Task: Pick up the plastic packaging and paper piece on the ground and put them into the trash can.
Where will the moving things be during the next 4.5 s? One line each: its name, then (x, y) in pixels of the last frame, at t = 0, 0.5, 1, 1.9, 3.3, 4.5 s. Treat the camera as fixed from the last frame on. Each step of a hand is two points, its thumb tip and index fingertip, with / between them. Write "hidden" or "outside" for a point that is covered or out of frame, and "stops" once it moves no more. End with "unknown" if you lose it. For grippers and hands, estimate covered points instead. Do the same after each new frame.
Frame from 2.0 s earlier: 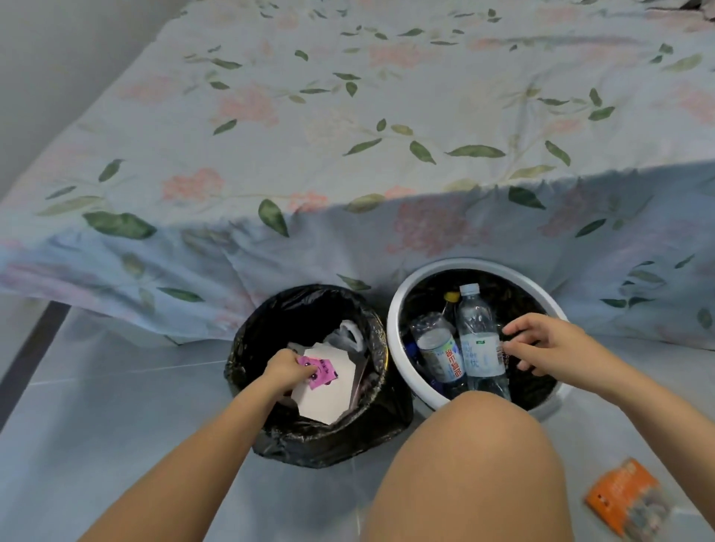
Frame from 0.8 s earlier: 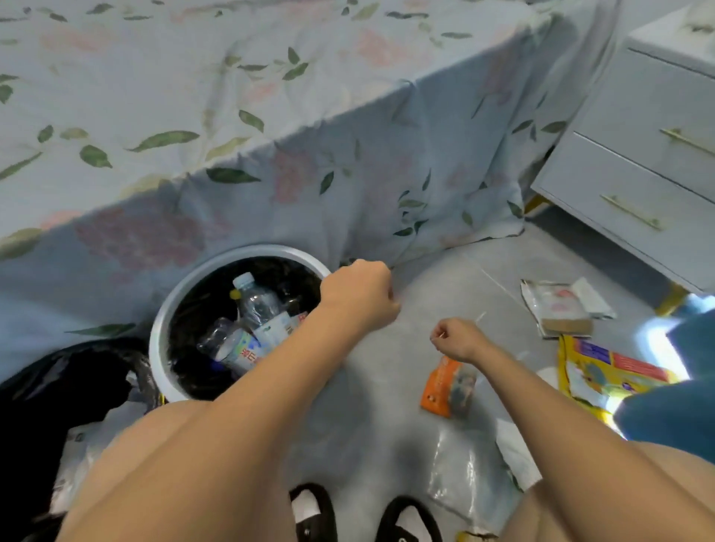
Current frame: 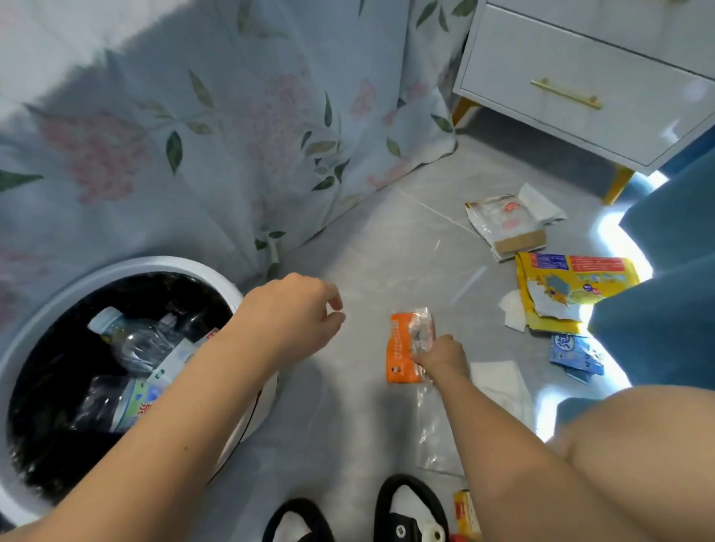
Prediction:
orange snack packet: (409, 345) (330, 275) (306, 283) (299, 274) outside outside
clear plastic bag: (440, 430) (440, 430) (440, 430) (426, 433) outside hidden
left hand: (343, 307)/(341, 303) (333, 299)/(290, 289) (302, 275)/(291, 282) (299, 268)/(287, 272) outside outside
right hand: (407, 355)/(435, 351) (342, 282)/(341, 275) (408, 350)/(422, 327) (408, 396)/(418, 390) (31, 261)/(34, 220) outside

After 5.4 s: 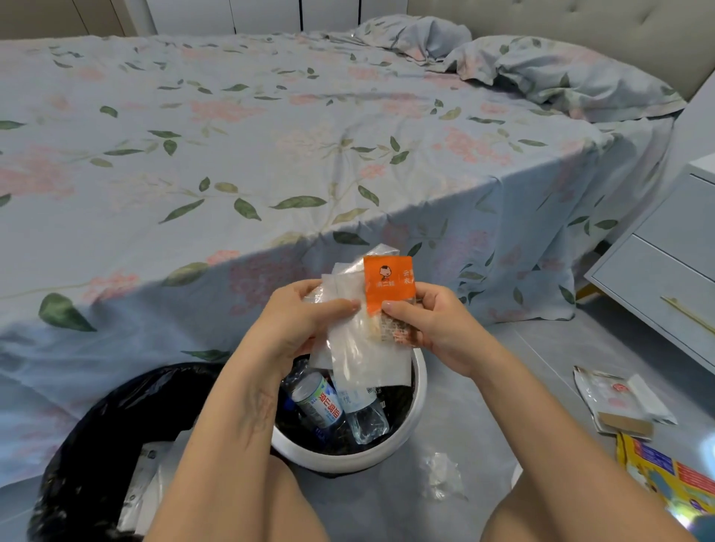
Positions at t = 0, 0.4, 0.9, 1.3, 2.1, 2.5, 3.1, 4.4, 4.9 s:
orange snack packet: (390, 293) (371, 308) (350, 322) (309, 309) (207, 461) (224, 459) (230, 468) stops
clear plastic bag: (360, 333) (348, 308) (338, 316) (291, 317) (187, 474) (208, 468) (193, 461) stops
white tissue with green print: (525, 490) (525, 490) (525, 490) (525, 490) (525, 490) (525, 490) (525, 490) (535, 504) (506, 440)
left hand: (358, 305)/(348, 294) (323, 250)/(347, 300) (365, 290)/(360, 307) (314, 320)/(306, 306) (220, 435)/(204, 446) (237, 439)/(220, 443) (244, 392)/(210, 417) (505, 401)/(503, 391) (498, 379)/(493, 367)
right hand: (379, 305)/(373, 297) (390, 297)/(371, 278) (368, 314)/(348, 284) (336, 334)/(328, 285) (360, 375)/(346, 362) (398, 381)/(385, 370) (458, 374)/(445, 366) (517, 501)/(560, 486) (496, 439)/(497, 438)

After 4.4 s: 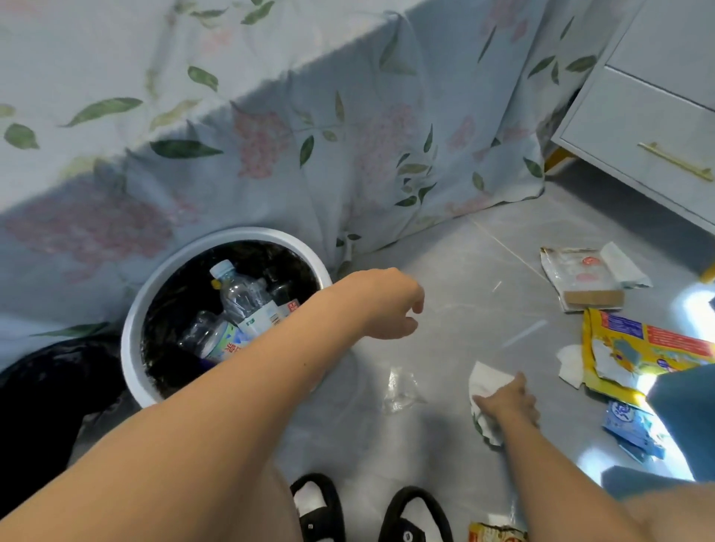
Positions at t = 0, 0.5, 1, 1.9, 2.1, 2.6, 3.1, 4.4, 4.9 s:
white tissue with green print: (488, 400) (451, 348) (398, 387) (387, 326) (377, 263) (238, 243) (75, 392) hidden hidden
left hand: (417, 316)/(422, 302) (410, 291)/(410, 277) (403, 285)/(401, 272) (369, 300)/(373, 278) (385, 279)/(359, 237) (270, 238)/(271, 242) (76, 385)/(77, 389) (413, 231)/(394, 222) (516, 328)/(499, 321)
right hand: (474, 398)/(520, 375) (446, 346)/(446, 345) (388, 394)/(406, 379) (376, 335)/(388, 329) (367, 281)/(373, 271) (247, 276)/(256, 215) (190, 311)/(188, 299) (449, 238)/(445, 235) (614, 379)/(622, 353)

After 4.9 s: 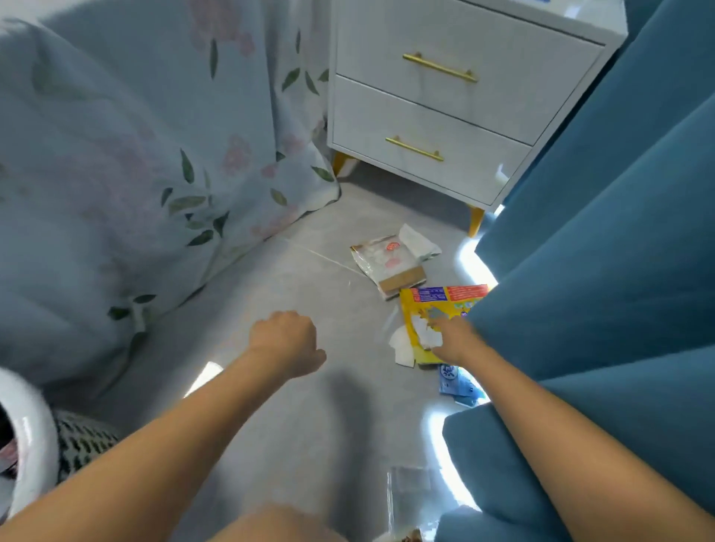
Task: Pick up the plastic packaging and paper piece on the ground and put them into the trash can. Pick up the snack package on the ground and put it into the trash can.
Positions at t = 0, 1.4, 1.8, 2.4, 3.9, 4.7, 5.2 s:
large yellow snack bag: (438, 316) (276, 329) hidden hidden hidden hidden hidden
left hand: (324, 348)/(311, 344) (249, 349)/(218, 299) outside outside outside outside outside
right hand: (429, 351)/(430, 322) (307, 296)/(301, 290) outside unknown

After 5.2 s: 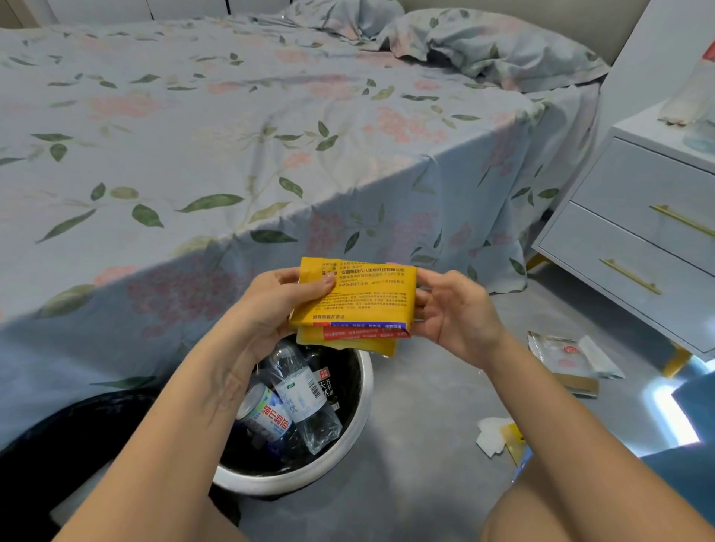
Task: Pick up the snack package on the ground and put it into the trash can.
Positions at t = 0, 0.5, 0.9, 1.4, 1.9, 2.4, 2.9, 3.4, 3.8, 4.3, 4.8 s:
large yellow snack bag: (355, 304) (262, 339) (85, 455) (113, 521) (118, 449) stops
blue wrappers with yellow pouch: (517, 447) (517, 447) (517, 447) (517, 447) (517, 447) (517, 447) (551, 470) (544, 478) (556, 406) (517, 330) (447, 337)
left hand: (339, 282)/(337, 280) (280, 306)/(274, 281) (93, 425)/(83, 446) (112, 493)/(87, 500) (84, 374)/(104, 363) (443, 336)/(439, 337) (475, 403)/(463, 398) (469, 401)/(465, 401) (503, 396)/(475, 379) (474, 331)/(466, 331) (433, 345)/(420, 344)
right hand: (415, 273)/(383, 265) (275, 313)/(277, 317) (201, 349)/(192, 320) (262, 372)/(252, 363) (321, 345)/(313, 337) (494, 346)/(487, 339) (532, 457)/(556, 439) (531, 476)/(548, 464) (544, 412)/(552, 400) (486, 309)/(483, 299) (492, 409)/(505, 390)

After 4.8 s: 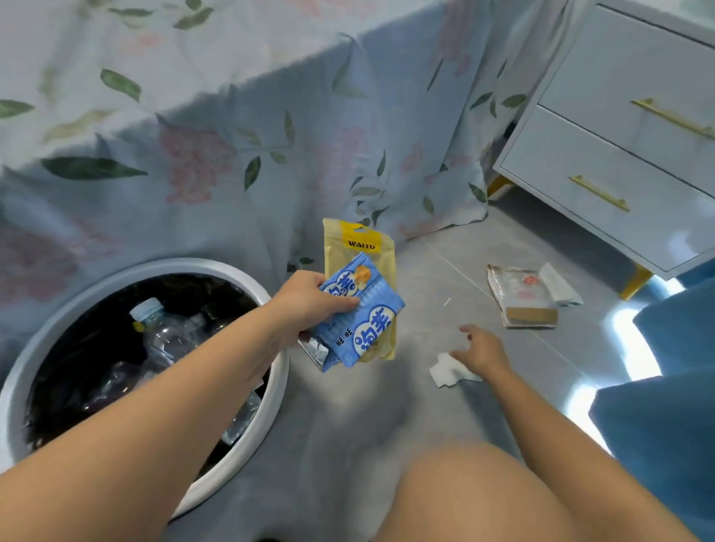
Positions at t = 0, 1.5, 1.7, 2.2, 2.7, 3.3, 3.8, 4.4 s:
blue wrappers with yellow pouch: (356, 304) outside outside outside outside stops
small white paper piece: (450, 370) (226, 271) (170, 334) (188, 350) (147, 369) outside outside outside
left hand: (364, 303)/(350, 302) outside outside outside (7, 395)/(38, 357) (23, 439)/(34, 428) outside outside
right hand: (446, 356)/(461, 334) (248, 259)/(270, 265) (201, 308)/(224, 308) (228, 319)/(247, 327) (197, 329)/(226, 340) (176, 354)/(183, 358) (289, 322)/(287, 330) (444, 290)/(445, 296)

